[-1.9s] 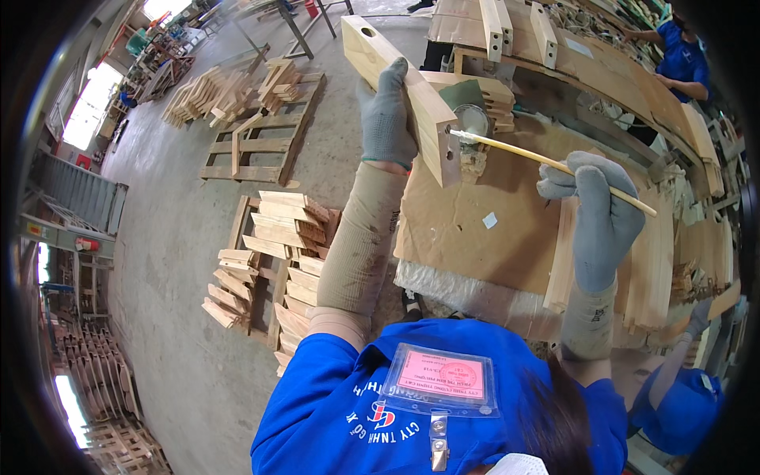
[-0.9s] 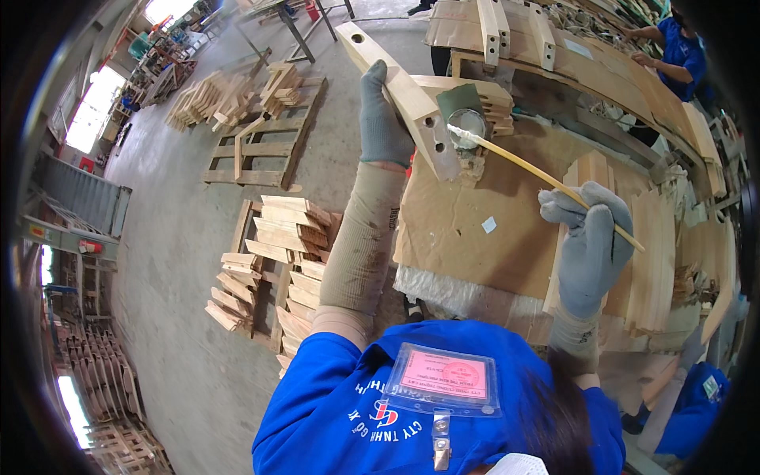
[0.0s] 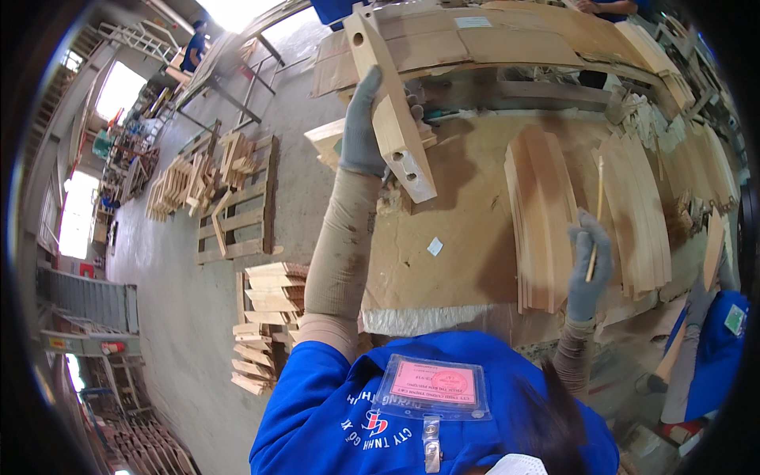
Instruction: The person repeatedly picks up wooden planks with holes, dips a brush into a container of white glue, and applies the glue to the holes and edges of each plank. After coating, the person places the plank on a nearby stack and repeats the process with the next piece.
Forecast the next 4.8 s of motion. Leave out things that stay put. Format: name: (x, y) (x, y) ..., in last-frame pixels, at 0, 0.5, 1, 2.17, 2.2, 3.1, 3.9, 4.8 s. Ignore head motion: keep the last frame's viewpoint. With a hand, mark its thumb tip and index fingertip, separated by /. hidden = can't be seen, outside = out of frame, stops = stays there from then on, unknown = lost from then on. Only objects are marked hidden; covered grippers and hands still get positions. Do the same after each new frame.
long wooden glue brush: (597, 214) (580, 214) (581, 224) (399, 186) (397, 183) (401, 206) (379, 237) (367, 255)
wooden plank with large side hole: (392, 104) (419, 36) (367, 54) stops
long wooden plank with end holes: (546, 214) (546, 214) (547, 202) (253, 257) (252, 257) (253, 252) (301, 212) (314, 192)
left hand: (377, 75)/(402, 78) (427, 12)/(416, 15) (482, 72)/(479, 67) (245, 271)/(246, 254) (247, 271)/(244, 255) (234, 268)/(242, 251) (253, 194)/(274, 193) (260, 175)/(283, 175)
right hand: (584, 235)/(584, 220) (557, 232)/(569, 216) (551, 244)/(571, 223) (400, 185)/(401, 180) (400, 184)/(400, 180) (415, 209)/(410, 208) (423, 207)/(407, 217) (426, 245)/(405, 235)

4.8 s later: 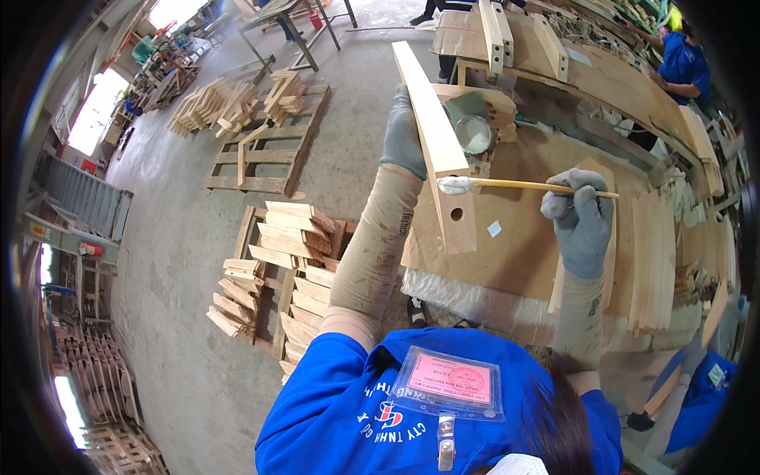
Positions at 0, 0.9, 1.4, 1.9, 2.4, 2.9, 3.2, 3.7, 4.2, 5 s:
long wooden glue brush: (528, 185) (543, 191) (539, 228) (548, 216) (546, 205) (542, 232) (581, 192) (574, 198) (579, 211) (577, 221)
long wooden plank with end holes: (433, 128) (443, 123) (443, 121) (446, 118) (446, 116) (441, 112) (444, 116) (438, 118) stops
left hand: (405, 84)/(431, 95) (421, 78)/(450, 93) (420, 77)/(446, 89) (422, 77)/(447, 87) (421, 74)/(443, 86) (414, 72)/(439, 84) (410, 74)/(434, 82) (395, 74)/(421, 80) stops
right hand: (588, 190)/(572, 178) (608, 206)/(590, 192) (595, 229)/(580, 228) (607, 223)/(591, 218) (607, 218)/(587, 208) (604, 228)/(583, 221) (639, 210)/(621, 189) (581, 202)/(582, 192) (590, 212)/(586, 207) (581, 227)/(583, 218)

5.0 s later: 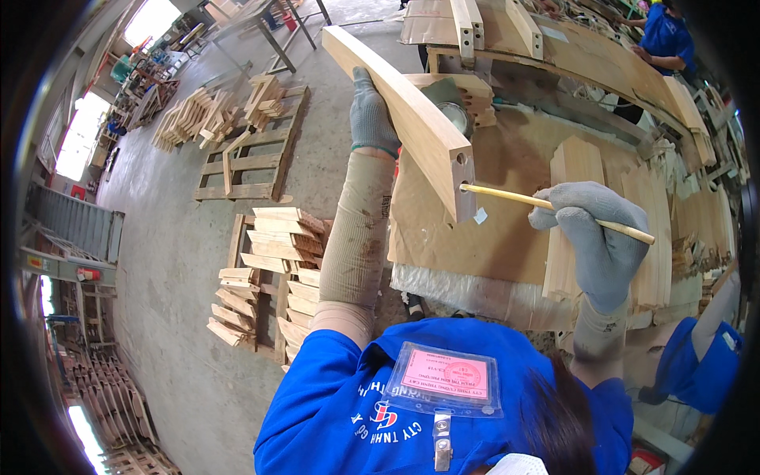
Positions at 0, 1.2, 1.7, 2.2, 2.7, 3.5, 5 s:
long wooden glue brush: (552, 205) (617, 177) (590, 106) (594, 54) (609, 152) (589, 294) (600, 161)
long wooden plank with end holes: (406, 109) (396, 111) (483, 72) (568, 38) (551, 39) (543, 36) (543, 36)
long wooden plank with end holes: hidden (577, 215) (577, 215) (577, 215) (577, 215) (577, 215) (488, 144)
left hand: (353, 67)/(384, 71) (370, 67)/(399, 65) (481, 42)/(488, 51) (568, 32)/(551, 24) (499, 114)/(501, 110) (541, 256)/(536, 245) (508, 215)/(494, 189)
right hand: (557, 211)/(559, 201) (663, 215)/(652, 184) (566, 145)/(585, 111) (574, 61)/(586, 49) (551, 20)/(558, 16) (558, 302)/(578, 293) (620, 171)/(612, 163)

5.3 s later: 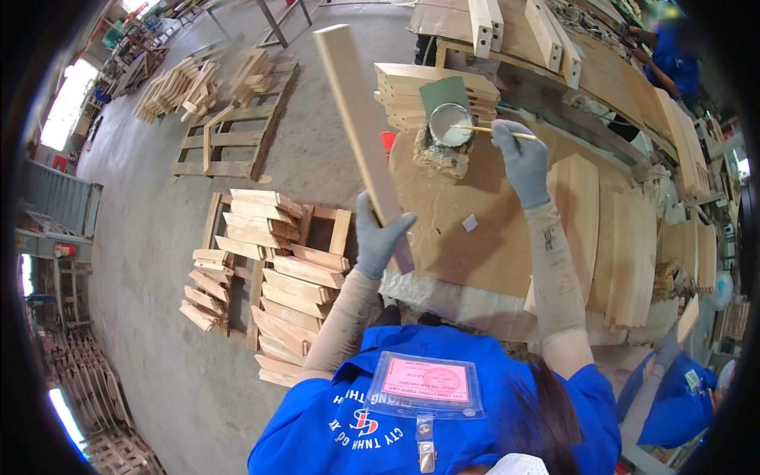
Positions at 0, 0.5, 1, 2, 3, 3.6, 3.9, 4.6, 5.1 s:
long wooden glue brush: (493, 131) (606, 171) (614, 233) (296, 349) (234, 379) (225, 365) (221, 353) (239, 289) (240, 276)
long wooden plank with end holes: (366, 148) (432, 196) (546, 221) hidden hidden hidden hidden hidden hidden
bundle of wooden planks: hidden hidden hidden hidden hidden hidden (180, 296) (215, 237) (234, 239)
left hand: (412, 218)/(388, 199) (431, 265)/(419, 241) (560, 251)/(536, 235) (349, 404)/(346, 402) (230, 439)/(234, 441) (189, 383)/(191, 383) (187, 352)/(186, 350) (218, 228)/(232, 230) (241, 234)/(246, 230)
right hand: (498, 129)/(496, 125) (610, 191)/(610, 177) (615, 255)/(614, 243) (307, 365)/(294, 355) (222, 375)/(230, 367) (223, 366)/(226, 355) (223, 353)/(224, 342) (244, 264)/(251, 270) (253, 255)/(258, 256)

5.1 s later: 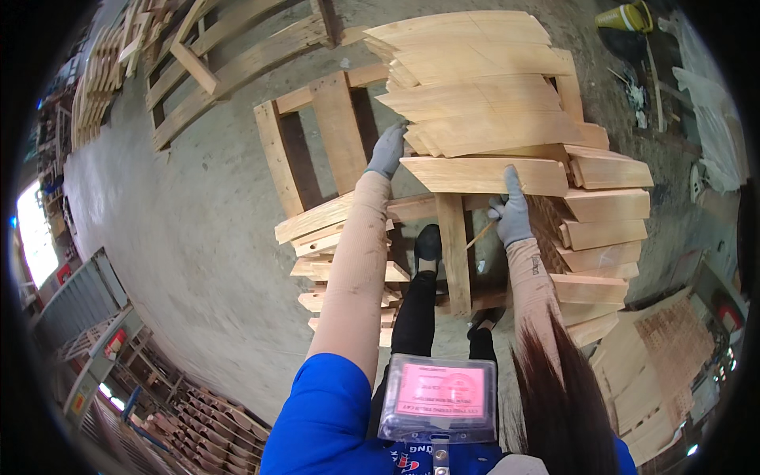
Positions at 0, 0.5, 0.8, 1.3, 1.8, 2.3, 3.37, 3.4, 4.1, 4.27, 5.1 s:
long wooden glue brush: (484, 230) (485, 228) (480, 233) (451, 250) hidden hidden hidden hidden hidden hidden hidden
bundle of wooden planks: (484, 154) (494, 163) (502, 171) (497, 176) (500, 185) (497, 220) (615, 458) (617, 457) (691, 406) hidden hidden
left hand: (404, 138)/(410, 124) (411, 144)/(419, 139) (435, 158)/(433, 158) (455, 141)/(454, 141) (459, 156)/(460, 158) (425, 220)/(428, 210) (599, 445)/(614, 432) (599, 441)/(617, 432) (695, 402)/(687, 388) unknown
right hand: (509, 171)/(501, 168) (515, 185)/(502, 181) (521, 195)/(506, 188) (523, 201)/(501, 189) (510, 210)/(496, 198) (499, 219)/(488, 206) (614, 441)/(611, 432) (614, 441)/(611, 433) (691, 396)/(690, 388) (715, 372)/(713, 364) unknown

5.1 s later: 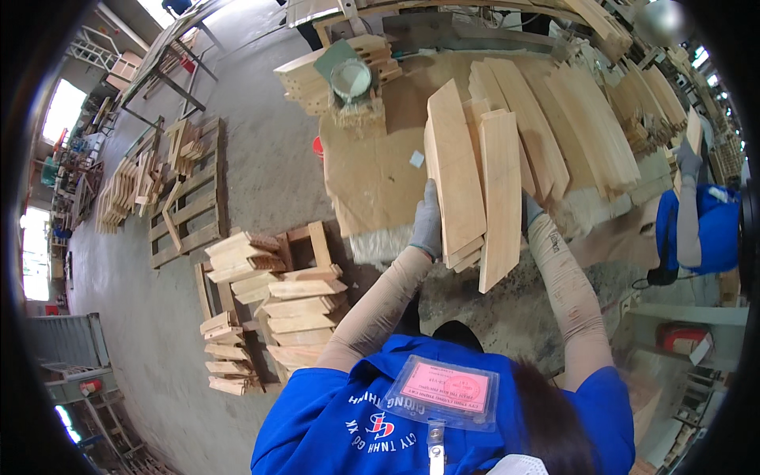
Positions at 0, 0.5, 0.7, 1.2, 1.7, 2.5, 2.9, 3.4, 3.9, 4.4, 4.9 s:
long wooden glue brush: hidden hidden (541, 146) (551, 56) (404, 50) (372, 79) (387, 80) (393, 93) (386, 99) (375, 106) (398, 85)
bundle of wooden planks: (475, 184) (460, 127) stops
wooden plank with large side hole: hidden (438, 111) (434, 106) (434, 106) (304, 86) (275, 185) (270, 175) (275, 164) (273, 161) (272, 162) (284, 124)
left hand: (430, 185)/(451, 187) (436, 119)/(417, 116) (455, 125)/(411, 106) (425, 150)/(407, 112) (260, 115)/(247, 97) (258, 179)/(270, 178) (252, 170)/(267, 169) (258, 156)/(274, 157) (255, 151)/(271, 152) (250, 152)/(270, 154) (260, 105)/(277, 102)
right hand: (498, 178)/(485, 180) (505, 116)/(499, 119) (530, 84)/(517, 96) (553, 64)/(543, 65) (388, 112)/(392, 68) (365, 74)/(367, 77) (387, 80)/(384, 80) (398, 88)/(392, 89) (393, 96)/(388, 97) (407, 109)/(394, 111) (415, 77)/(409, 83)

